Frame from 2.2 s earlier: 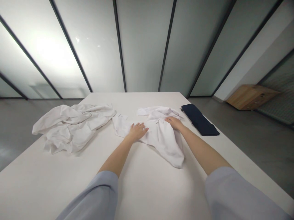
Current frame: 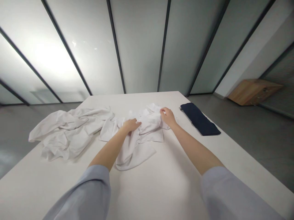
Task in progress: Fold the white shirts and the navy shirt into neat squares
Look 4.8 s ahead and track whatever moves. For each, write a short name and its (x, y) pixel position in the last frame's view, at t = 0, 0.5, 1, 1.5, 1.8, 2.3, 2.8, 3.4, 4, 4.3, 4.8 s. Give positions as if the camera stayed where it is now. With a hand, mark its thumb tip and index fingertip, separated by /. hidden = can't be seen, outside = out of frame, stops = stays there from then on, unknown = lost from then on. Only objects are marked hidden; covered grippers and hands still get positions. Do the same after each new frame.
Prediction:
white button-up shirt: (143, 130) (144, 127) (144, 125) (145, 122) (145, 120) (145, 121) (145, 119) stops
left hand: (139, 122)/(136, 122) (134, 125)/(135, 121) (139, 126)/(137, 127) (138, 126)/(135, 123) (140, 128)/(135, 126) (137, 121)/(133, 119) (137, 127)/(134, 129) (135, 128)/(135, 124) (125, 124)/(127, 123) unknown
right hand: (160, 111)/(159, 111) (166, 124)/(166, 121) (156, 131)/(155, 128) (161, 127)/(158, 126) (160, 129)/(159, 124) (162, 138)/(162, 134) (160, 131)/(161, 125) (165, 128)/(163, 125) (168, 126)/(164, 125) (170, 119)/(167, 118) (172, 111)/(172, 110)

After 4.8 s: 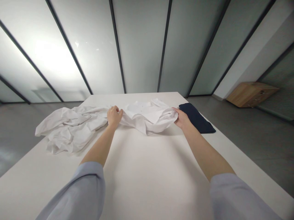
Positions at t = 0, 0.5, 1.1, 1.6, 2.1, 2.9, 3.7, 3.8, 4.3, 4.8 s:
white button-up shirt: (146, 116) (146, 117) (147, 129) (147, 131) (149, 133) (149, 138) (151, 142) stops
left hand: (122, 111)/(120, 112) (140, 124)/(135, 122) (127, 122)/(123, 127) (135, 123)/(134, 128) (135, 131)/(134, 136) (136, 141)/(133, 130) (141, 126)/(137, 120) (141, 126)/(137, 120) (141, 126)/(137, 120) (136, 124)/(136, 117)
right hand: (171, 110)/(171, 110) (160, 133)/(157, 125) (175, 117)/(170, 117) (156, 128)/(155, 125) (159, 126)/(160, 124) (158, 128)/(159, 122) (172, 116)/(176, 114) (175, 115)/(176, 114) (177, 102)/(175, 101) (159, 123)/(157, 119)

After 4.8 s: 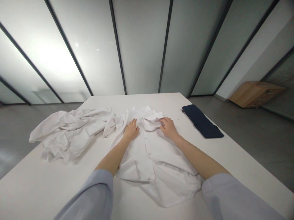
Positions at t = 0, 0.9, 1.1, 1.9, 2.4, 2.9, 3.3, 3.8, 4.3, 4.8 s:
left hand: (137, 127)/(136, 119) (134, 108)/(133, 113) (124, 115)/(122, 114) (115, 120)/(122, 122) (143, 132)/(143, 131) (143, 131)/(141, 126) (143, 130)/(140, 124) unknown
right hand: (162, 126)/(158, 121) (174, 120)/(171, 120) (178, 121)/(175, 118) (172, 123)/(170, 122) (166, 123)/(166, 123) (172, 122)/(172, 122) (165, 117)/(165, 118) (166, 115)/(167, 116) (169, 111)/(169, 110) (175, 126)/(172, 121)

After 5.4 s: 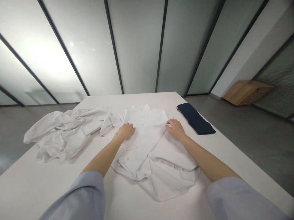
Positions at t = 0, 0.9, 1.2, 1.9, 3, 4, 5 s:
white button-up shirt: (150, 144) (144, 126) (142, 120) (143, 121) stops
right hand: (167, 126)/(166, 124) (152, 129)/(157, 127) (150, 123)/(153, 120) (159, 125)/(159, 127) (166, 121)/(165, 123) (156, 136)/(158, 139) (179, 129)/(177, 126)

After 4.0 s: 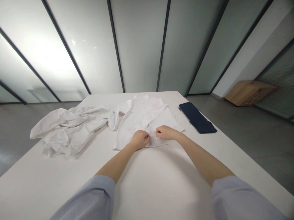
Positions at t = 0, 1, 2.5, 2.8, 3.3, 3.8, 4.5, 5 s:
white button-up shirt: (145, 120) (146, 120) (146, 122) (147, 123) (147, 124) (148, 129) (148, 137) (148, 137)
left hand: (149, 138)/(149, 139) (150, 135)/(149, 132) (155, 144)/(154, 145) (153, 138)/(151, 130) (154, 143)/(150, 132) (148, 132)/(145, 126) (141, 128)/(136, 125) (139, 124)/(137, 124)
right hand: (157, 134)/(159, 137) (180, 128)/(178, 125) (161, 135)/(161, 129) (160, 137)/(162, 128) (162, 131)/(164, 124) (163, 134)/(164, 128) (168, 129)/(166, 126) (171, 119)/(169, 118)

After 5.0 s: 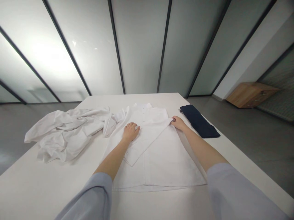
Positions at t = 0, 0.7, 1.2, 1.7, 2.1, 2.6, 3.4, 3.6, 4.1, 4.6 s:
left hand: (139, 127)/(137, 126) (140, 128)/(138, 127) (139, 128)/(138, 127) (141, 130)/(137, 125) (142, 132)/(137, 124) (138, 135)/(135, 134) (133, 141)/(133, 138) (128, 144)/(133, 139) (132, 133)/(130, 127) (142, 133)/(139, 126)
right hand: (171, 122)/(170, 120) (177, 116)/(175, 116) (165, 112)/(164, 111) (163, 108)/(163, 105) (165, 123)/(167, 118) (173, 124)/(172, 121) (175, 123)/(173, 119) (173, 124)/(172, 121) (167, 123)/(166, 118) (160, 125)/(162, 120)

